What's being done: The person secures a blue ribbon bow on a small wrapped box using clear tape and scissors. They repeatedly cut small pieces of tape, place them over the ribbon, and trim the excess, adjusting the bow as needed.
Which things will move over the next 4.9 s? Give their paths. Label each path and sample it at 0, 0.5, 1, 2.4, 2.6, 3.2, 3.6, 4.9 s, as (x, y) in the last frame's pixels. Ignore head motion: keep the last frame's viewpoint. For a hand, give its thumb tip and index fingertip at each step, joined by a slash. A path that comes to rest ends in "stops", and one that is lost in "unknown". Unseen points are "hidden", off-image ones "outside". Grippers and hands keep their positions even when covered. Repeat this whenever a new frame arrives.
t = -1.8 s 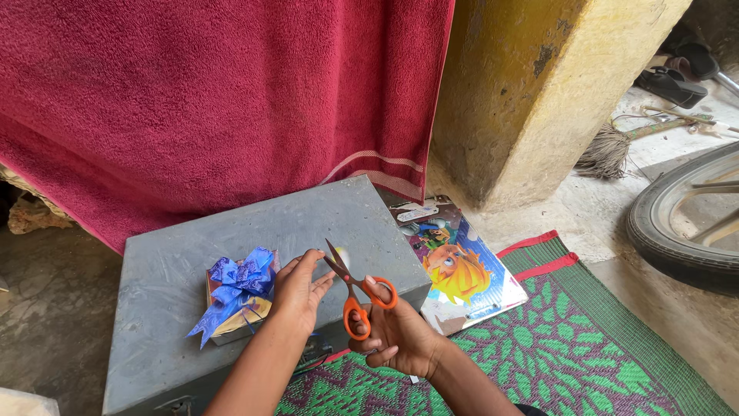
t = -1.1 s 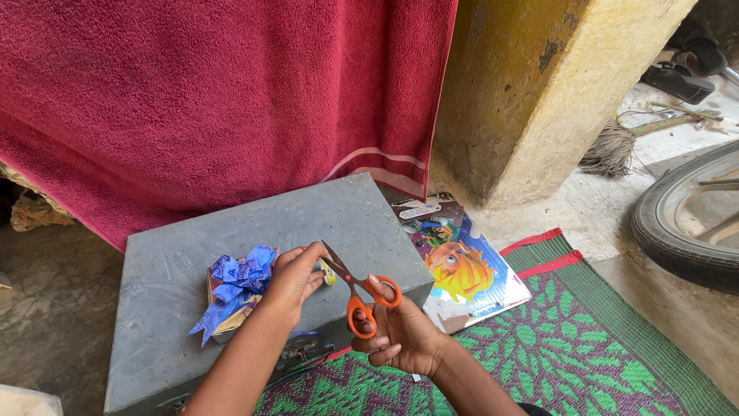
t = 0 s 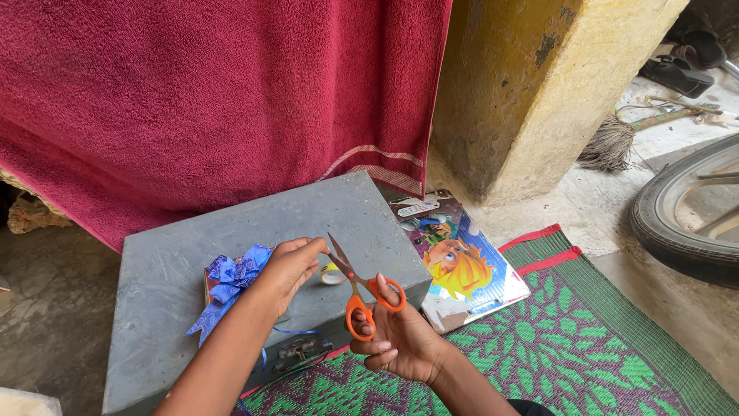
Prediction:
small roll of clear tape: (333, 274) (329, 273) (331, 267) (369, 249) stops
small piece of clear tape: hidden hidden (322, 253) (335, 270) (332, 273) (322, 276) (310, 283) (254, 302)
left hand: (324, 245)/(329, 254) (324, 243)/(325, 250) (323, 242)/(325, 249) (326, 255)/(329, 258) (325, 259)/(329, 260) (309, 273)/(319, 270) (300, 287)/(309, 283) (211, 313)/(213, 305)
right hand: (385, 272)/(370, 322) (384, 272)/(374, 321) (380, 275)/(376, 321) (364, 302)/(379, 283) (360, 300)/(377, 280) (348, 291)/(349, 267) (312, 294)/(312, 279) (286, 299)/(293, 288)

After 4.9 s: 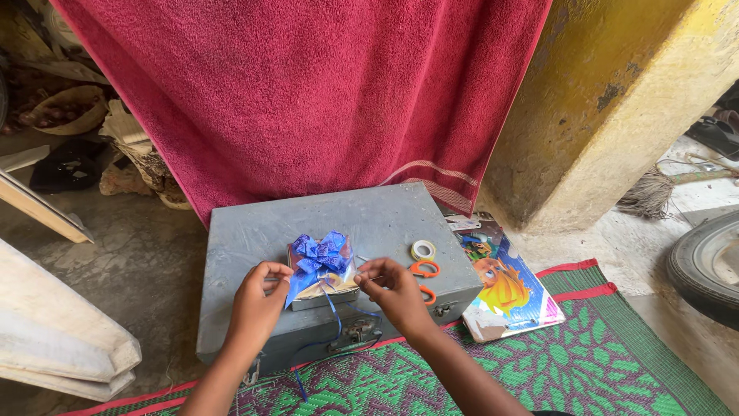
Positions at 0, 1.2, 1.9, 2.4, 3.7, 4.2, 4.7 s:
left hand: (286, 281)/(287, 275) (300, 277)/(302, 272) (304, 282)/(298, 273) (304, 283)/(300, 272) (291, 286)/(272, 275) (272, 276)/(269, 282) (311, 268)/(303, 253)
right hand: (355, 278)/(360, 271) (311, 284)/(338, 276) (314, 291)/(336, 277) (318, 290)/(336, 281) (372, 285)/(377, 272) (360, 300)/(362, 281) (407, 290)/(410, 275)

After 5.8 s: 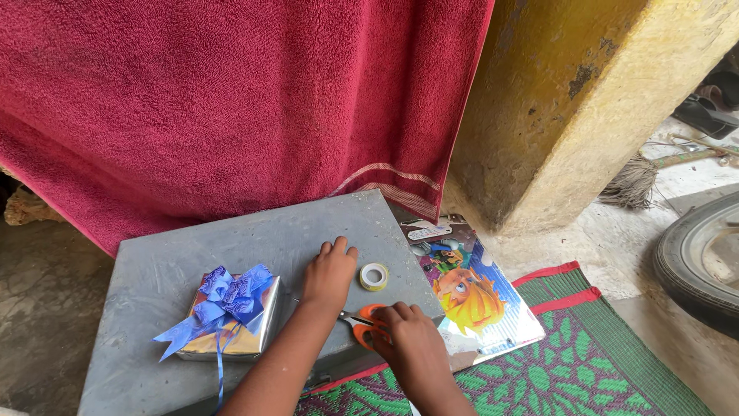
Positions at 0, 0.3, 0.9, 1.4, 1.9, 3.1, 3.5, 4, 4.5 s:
orange-handled scissors: (351, 320) (381, 329) (389, 336) (398, 358) (398, 351) (391, 350) (389, 328) (385, 330) (377, 327)
small piece of clear tape: hidden hidden (356, 285) (356, 301) (354, 308) (348, 304) (345, 304) (356, 306) (356, 308)
left hand: (343, 266)/(348, 254) (346, 266)/(345, 266) (355, 286)/(352, 277) (353, 303)/(364, 300) (350, 317)/(367, 305) (340, 317)/(364, 295) (342, 312)/(353, 288) (357, 316)/(363, 289) (355, 317)/(359, 296)
right hand: (373, 341)/(376, 314) (399, 353)/(413, 339) (395, 350)/(401, 378) (408, 363)/(417, 396) (409, 358)/(424, 388) (402, 376)/(419, 380) (402, 351)/(421, 337) (406, 354)/(415, 337) (400, 346)/(393, 321)

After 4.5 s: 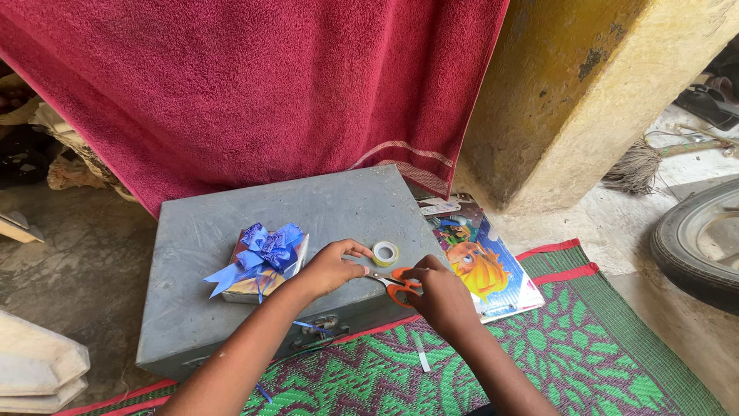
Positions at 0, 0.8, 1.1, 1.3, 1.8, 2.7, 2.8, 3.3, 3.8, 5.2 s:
orange-handled scissors: (387, 282) (371, 283) stops
small piece of clear tape: (367, 267) (368, 274) (364, 280) (363, 286) (358, 298) (355, 303) (354, 303) (341, 301) (344, 302) (341, 297)
left hand: (366, 274)/(370, 257) (367, 283)/(369, 263) (360, 288)/(360, 271) (358, 294)/(355, 285) (348, 312)/(345, 299) (343, 317)/(344, 304) (342, 316)/(341, 304) (335, 307)/(329, 301) (332, 312)/(338, 299) (286, 281)/(286, 268)
right hand: (407, 297)/(401, 276) (376, 282)/(371, 272) (368, 286)/(372, 281) (369, 289)/(370, 288) (374, 295)/(367, 297) (367, 295)/(363, 300) (366, 297)/(362, 300) (375, 292)/(372, 283) (352, 306)/(352, 291) (346, 295)/(345, 295)

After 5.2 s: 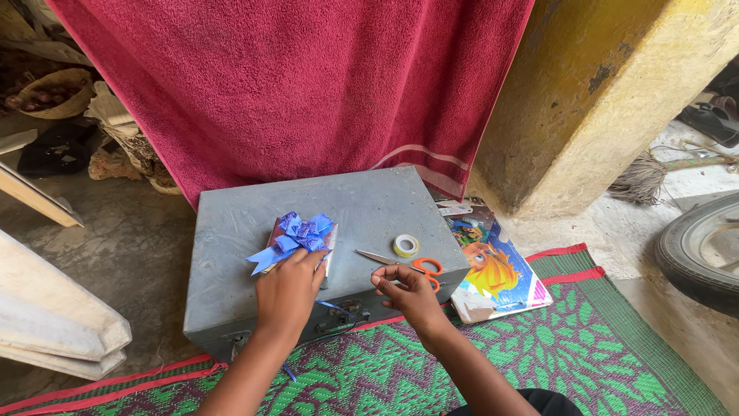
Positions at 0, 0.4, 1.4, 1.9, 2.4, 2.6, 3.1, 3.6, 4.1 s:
small piece of clear tape: (372, 281) (360, 267) (339, 254) stops
left hand: (324, 263)/(324, 251) (336, 285)/(329, 263) (335, 293)/(332, 265) stops
right hand: (377, 279)/(375, 280) (362, 263)/(361, 265) (344, 253)/(342, 253) (345, 255)/(341, 256) (345, 254)/(342, 255) (344, 255)/(341, 254) (342, 255)/(341, 253) (342, 256)/(341, 254) (341, 257)/(350, 247)

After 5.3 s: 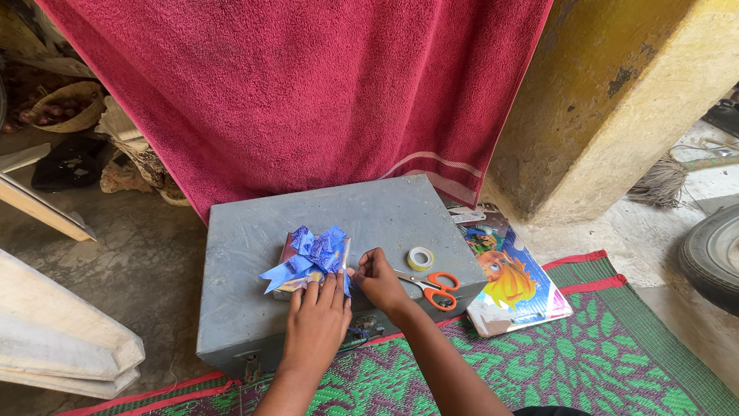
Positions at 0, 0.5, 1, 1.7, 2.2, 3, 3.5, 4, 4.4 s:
orange-handled scissors: (419, 284) (419, 284) (419, 284) (419, 284) (419, 284) (419, 284) (422, 284) (430, 279) (455, 281)
left hand: (348, 303)/(337, 272) (348, 303)/(338, 273) (348, 305)/(338, 272) (344, 309)/(332, 284) (285, 307)/(272, 295) (317, 283)/(299, 264) (410, 271)/(400, 268) (401, 270)/(398, 269) (394, 269)/(393, 268)
right hand: (348, 272)/(360, 264) (352, 266)/(361, 265) (351, 270)/(361, 266) (353, 274)/(361, 268) (359, 265)/(362, 250) (398, 263)/(394, 252) (440, 298)/(440, 278) (443, 294)/(443, 278) (471, 290)/(472, 272)

